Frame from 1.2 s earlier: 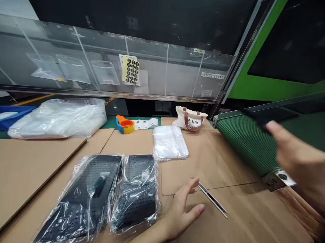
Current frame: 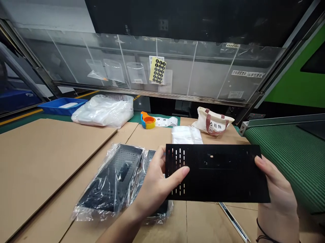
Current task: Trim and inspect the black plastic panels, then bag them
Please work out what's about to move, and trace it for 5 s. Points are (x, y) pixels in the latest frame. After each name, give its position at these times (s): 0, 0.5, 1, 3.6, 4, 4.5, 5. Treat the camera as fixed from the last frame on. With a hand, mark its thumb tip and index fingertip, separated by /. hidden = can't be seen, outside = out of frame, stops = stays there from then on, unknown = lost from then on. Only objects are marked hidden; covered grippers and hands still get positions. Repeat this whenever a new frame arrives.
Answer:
black slotted plastic panel: (216, 173) (214, 176) (210, 166) (226, 160) (209, 153) (200, 152) (194, 154)
left hand: (187, 165)/(180, 152) (163, 145)/(171, 149) (165, 146)/(170, 147) (180, 170)/(166, 148) (171, 167)/(158, 143) (164, 163)/(152, 139) (151, 151)/(146, 130)
right hand: (252, 158)/(246, 153) (243, 152)/(238, 161) (240, 149)/(235, 150) (264, 165)/(308, 155) (233, 158)/(255, 135) (223, 165)/(255, 139) (223, 169)/(215, 161)

